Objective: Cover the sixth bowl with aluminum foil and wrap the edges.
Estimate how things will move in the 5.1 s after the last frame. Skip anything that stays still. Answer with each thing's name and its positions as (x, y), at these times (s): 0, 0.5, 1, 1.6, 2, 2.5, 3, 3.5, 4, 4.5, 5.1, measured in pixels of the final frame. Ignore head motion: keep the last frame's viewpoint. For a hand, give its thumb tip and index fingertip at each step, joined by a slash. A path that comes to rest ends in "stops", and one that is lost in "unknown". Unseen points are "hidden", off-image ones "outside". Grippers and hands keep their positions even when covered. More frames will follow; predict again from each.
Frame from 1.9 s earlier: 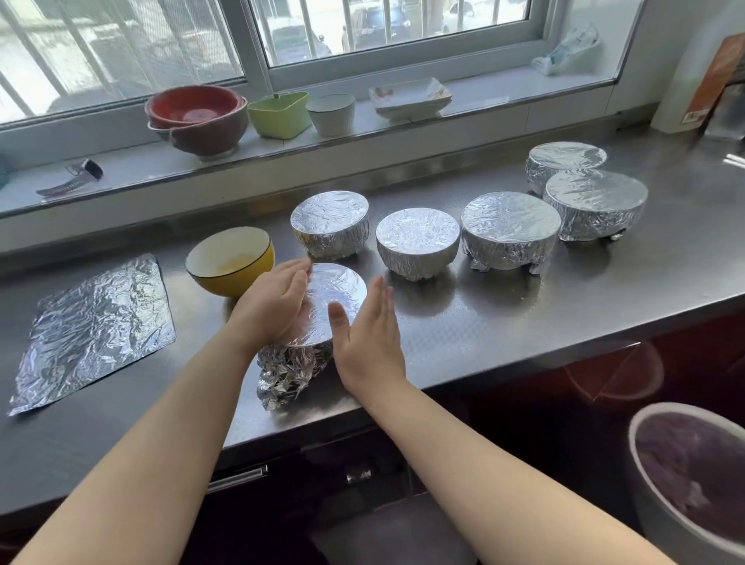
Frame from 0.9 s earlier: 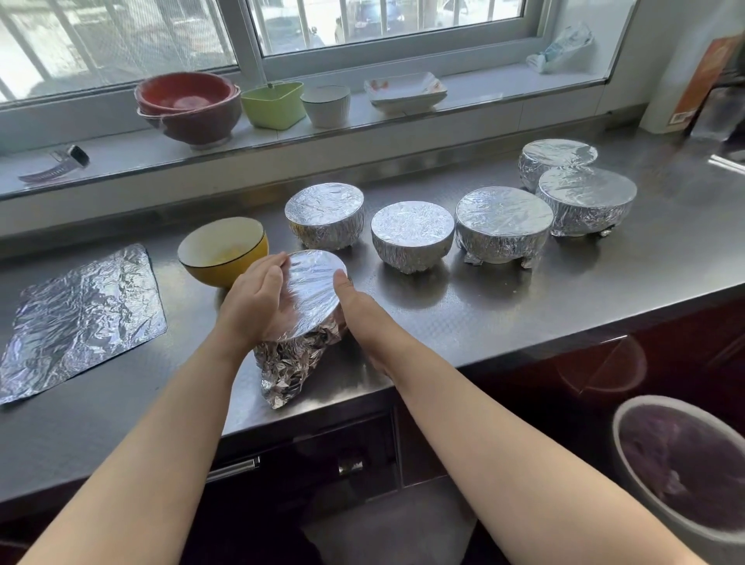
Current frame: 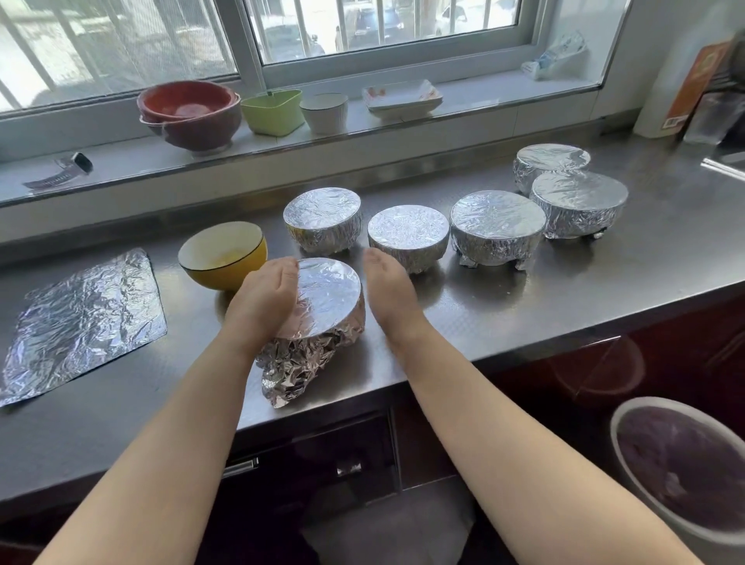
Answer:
left hand: (287, 261)/(297, 263) (292, 263)/(295, 257) (296, 267)/(294, 267) (300, 267)/(300, 255) (289, 268)/(301, 259) (287, 271)/(296, 291) (286, 268)/(294, 284) (286, 271)/(290, 281) (292, 248)/(279, 230) (292, 267)/(300, 258) (287, 265)/(304, 264)
right hand: (366, 247)/(352, 265) (334, 272)/(363, 264) (380, 247)/(337, 291) (319, 274)/(357, 257) (339, 264)/(357, 264) (375, 253)/(333, 290) (344, 251)/(356, 254) (378, 244)/(327, 277) (339, 250)/(338, 256) (360, 258)/(354, 257) (405, 243)/(382, 267)

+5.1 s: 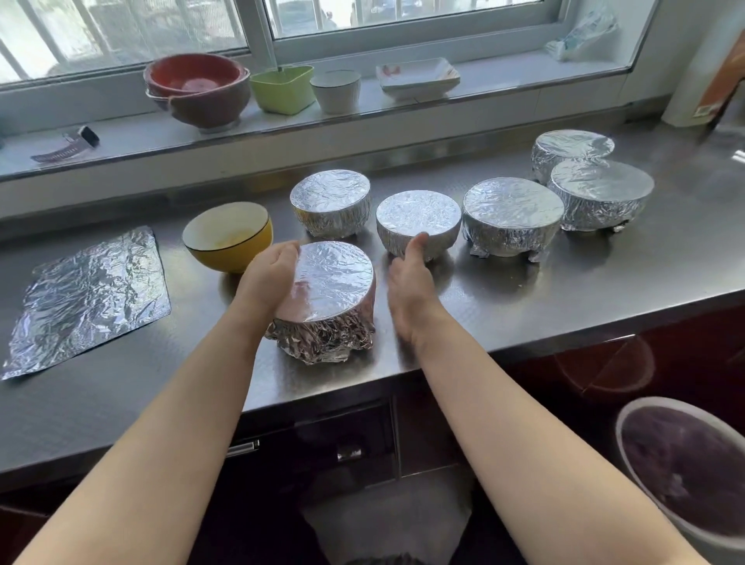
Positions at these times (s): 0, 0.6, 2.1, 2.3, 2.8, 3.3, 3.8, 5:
left hand: (292, 248)/(309, 248) (291, 242)/(287, 232) (280, 286)/(284, 264) (297, 244)/(298, 228) (292, 255)/(306, 246) (276, 270)/(291, 256) (283, 269)/(294, 251) (285, 272)/(302, 258)
right hand: (414, 229)/(390, 253) (360, 242)/(366, 241) (402, 233)/(380, 240) (373, 236)/(364, 236) (366, 253)/(349, 248) (342, 254)/(329, 267) (365, 236)/(366, 265) (370, 238)/(365, 251)

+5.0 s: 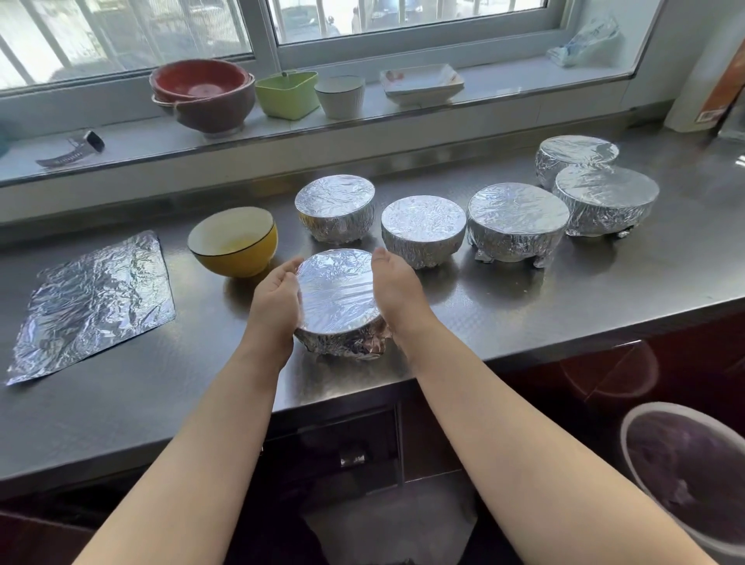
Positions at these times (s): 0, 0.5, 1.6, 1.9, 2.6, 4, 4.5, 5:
left hand: (291, 278)/(307, 263) (284, 275)/(302, 257) (298, 272)/(314, 264) (295, 277)/(311, 267) (289, 272)/(308, 266) (276, 260)/(269, 245) (298, 271)/(317, 258) (289, 272)/(307, 261)
right hand: (376, 244)/(370, 257) (411, 227)/(378, 263) (414, 238)/(370, 267) (385, 242)/(366, 245) (408, 268)/(374, 265) (446, 254)/(429, 250) (402, 269)/(360, 276) (410, 248)/(347, 267)

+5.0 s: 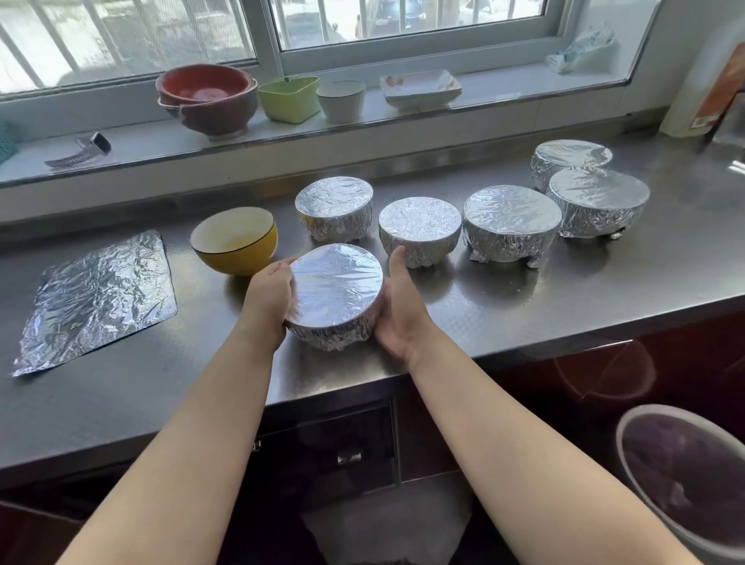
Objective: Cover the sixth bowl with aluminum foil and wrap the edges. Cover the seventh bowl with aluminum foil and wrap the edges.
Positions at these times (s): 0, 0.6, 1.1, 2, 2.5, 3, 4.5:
foil-covered bowl: (334, 294) (328, 293) (344, 288) (338, 273) (340, 270) (345, 258) (346, 249)
yellow bowl: (234, 240) (234, 240) (234, 240) (234, 240) (234, 240) (234, 240) (205, 237)
left hand: (288, 270)/(306, 259) (288, 274)/(301, 266) (291, 284)/(294, 271) (320, 283)/(321, 286) (318, 277)/(328, 278) (298, 253)/(311, 265) (177, 310)/(145, 290)
right hand: (405, 246)/(344, 265) (362, 269)/(345, 283) (409, 258)/(395, 258) (379, 257)/(376, 274) (375, 264)/(378, 262) (370, 267)/(388, 264) (227, 238)/(273, 234)

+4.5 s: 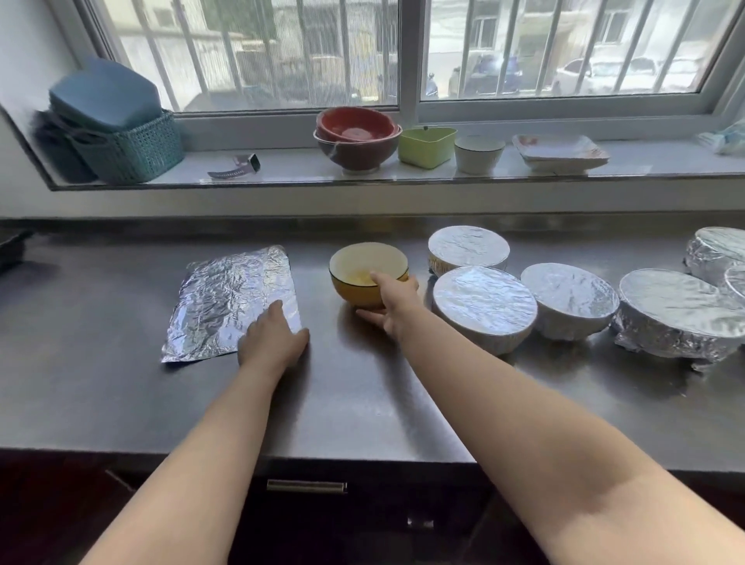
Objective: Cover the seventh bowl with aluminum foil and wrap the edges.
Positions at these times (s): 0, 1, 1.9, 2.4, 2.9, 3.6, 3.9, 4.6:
foil-covered bowl: (485, 308) (485, 308) (470, 283) (467, 271) (476, 271) stops
yellow bowl: (368, 274) (379, 346) (379, 346) (379, 346) (379, 346) hidden hidden hidden
aluminum foil sheet: (231, 303) (371, 232) (392, 256) (383, 280) (363, 293) (366, 320) (365, 321) (417, 344)
left hand: (303, 330)/(277, 304) (324, 274)/(333, 268) (321, 274)/(328, 278) (329, 293)/(343, 287) (266, 332)/(287, 306) (359, 311)/(357, 287) (358, 310)/(356, 289) (409, 330)/(404, 299)
right hand: (369, 273)/(403, 274) (443, 299)/(431, 323) (479, 286)/(492, 290) (471, 295)/(473, 300) (437, 316)/(433, 316) (414, 367)/(404, 326) (368, 292)/(372, 268) (419, 326)/(428, 300)

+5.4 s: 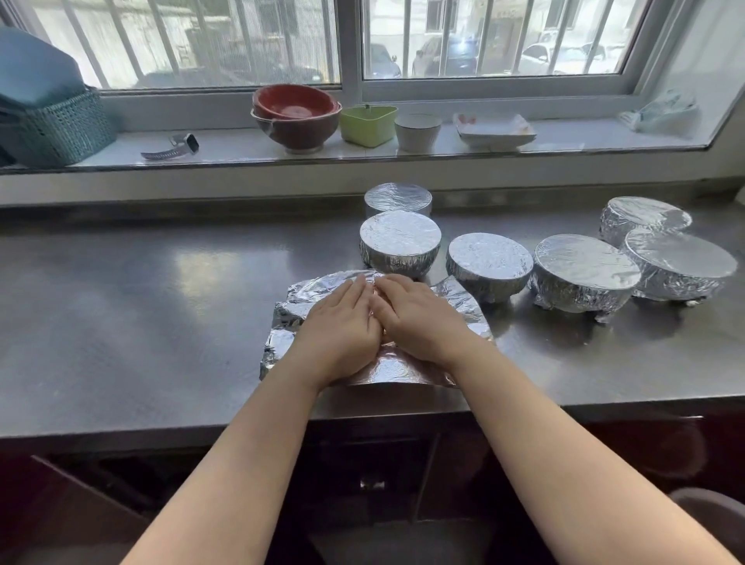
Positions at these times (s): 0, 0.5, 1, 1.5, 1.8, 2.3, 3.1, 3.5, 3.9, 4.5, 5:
left hand: (376, 306)/(372, 279) (392, 355)/(370, 280) (384, 373)/(375, 281) (375, 374)/(345, 271) (370, 378)/(322, 279) (363, 383)/(323, 281) (340, 313)/(316, 263) (386, 285)/(390, 271) (368, 279)/(381, 283) (350, 272)/(352, 286) (382, 290)/(374, 277)
right hand: (371, 297)/(375, 280) (376, 362)/(372, 280) (392, 379)/(380, 273) (391, 374)/(405, 271) (401, 380)/(416, 284) (403, 380)/(422, 285) (411, 332)/(426, 272) (395, 286)/(377, 279) (418, 304)/(426, 314) (420, 304)/(425, 313) (402, 282)/(396, 266)

